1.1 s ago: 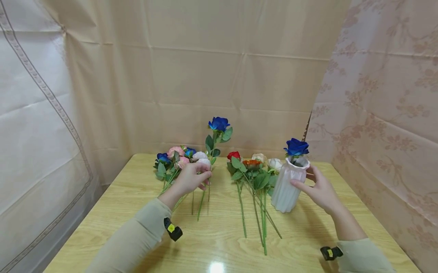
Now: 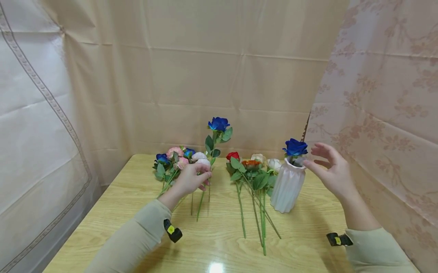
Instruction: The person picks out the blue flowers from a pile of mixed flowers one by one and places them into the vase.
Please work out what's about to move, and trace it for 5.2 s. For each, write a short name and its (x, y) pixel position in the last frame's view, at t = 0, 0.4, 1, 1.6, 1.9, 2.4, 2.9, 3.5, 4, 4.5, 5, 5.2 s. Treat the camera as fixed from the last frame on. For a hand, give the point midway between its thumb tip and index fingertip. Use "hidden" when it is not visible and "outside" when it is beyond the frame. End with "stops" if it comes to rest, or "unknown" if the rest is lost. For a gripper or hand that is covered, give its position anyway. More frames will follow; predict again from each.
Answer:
blue rose: (217, 136) (217, 136) (218, 137) (222, 138) (225, 140) (231, 142) (238, 144) (243, 146) (247, 148) stops
left hand: (213, 174) (213, 174) (214, 174) (218, 177) (221, 179) (226, 181) (231, 183) (236, 185) (240, 188) (242, 189) (241, 189) (238, 188)
right hand: (310, 153) (305, 152) (283, 152) (265, 153) (259, 155) (251, 159) (246, 164) (241, 166) (241, 166) (240, 169) stops

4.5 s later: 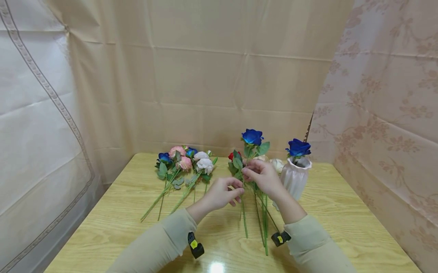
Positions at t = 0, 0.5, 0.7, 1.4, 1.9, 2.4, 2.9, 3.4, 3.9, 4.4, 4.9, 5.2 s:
blue rose: (250, 149) (249, 150) (250, 150) (257, 144) (267, 138) (283, 128) (300, 121) (317, 118) (330, 114) (346, 109) (357, 101) (362, 98)
left hand: (245, 189) (244, 189) (241, 187) (231, 181) (233, 178) (242, 175) (248, 172) (251, 169) (254, 166) (260, 163) (264, 157) (266, 155)
right hand: (243, 169) (243, 170) (244, 170) (250, 163) (259, 159) (271, 149) (286, 141) (300, 135) (310, 131) (322, 124) (331, 117) (335, 115)

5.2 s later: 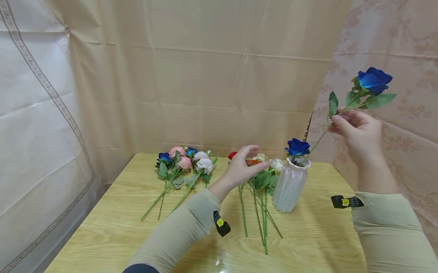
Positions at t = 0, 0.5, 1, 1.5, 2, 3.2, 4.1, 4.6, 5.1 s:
blue rose: (360, 98) (359, 98) (349, 106) (340, 113) (331, 122) (326, 139) (327, 147) (318, 145) (316, 150)
left hand: (266, 155) (269, 153) (269, 157) (268, 161) (266, 166) (258, 178) (256, 183) stops
right hand: (334, 115) (334, 115) (327, 123) (319, 129) (313, 137) (313, 154) (314, 159) (311, 159) (308, 164)

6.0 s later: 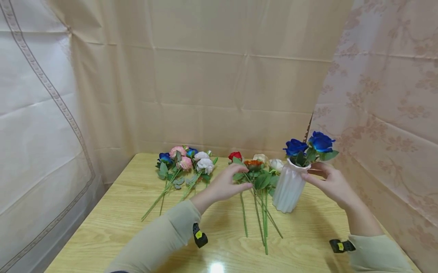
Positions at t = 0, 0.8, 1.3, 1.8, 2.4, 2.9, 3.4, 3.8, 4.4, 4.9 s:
bunch of white flowers: (204, 170) (204, 170) (204, 170) (204, 170) (204, 170) (204, 170) (204, 170) (204, 170) (217, 172) (219, 172)
left hand: (252, 177) (237, 176) (227, 168) (214, 160) (201, 159) (193, 164) (191, 174) (194, 181) (207, 179) (228, 186)
right hand: (307, 169) (301, 172) (299, 173) stops

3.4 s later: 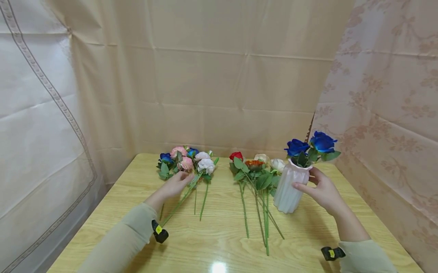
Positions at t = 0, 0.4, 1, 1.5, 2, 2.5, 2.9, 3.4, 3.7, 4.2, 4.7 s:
bunch of white flowers: (205, 170) (205, 170) (216, 173) (219, 172) stops
left hand: (192, 174) (194, 181) (208, 180) (228, 186) (230, 185) (223, 174) (220, 164) (212, 152) (207, 149) (201, 156) (201, 165)

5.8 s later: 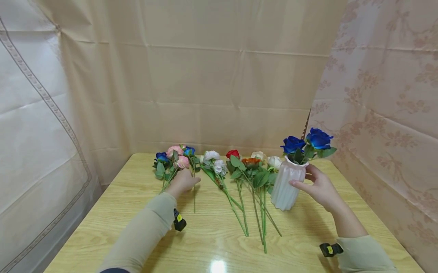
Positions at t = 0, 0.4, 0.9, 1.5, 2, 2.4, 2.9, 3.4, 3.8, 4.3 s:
blue rose: (191, 159) (191, 159) (192, 159) (192, 159) (194, 159) (195, 158) (200, 144) (206, 133) (204, 125) (204, 120)
left hand: (197, 182) (194, 183) (193, 183) (195, 184) (199, 180) (202, 175) (205, 171) (207, 166) (207, 161) (209, 159)

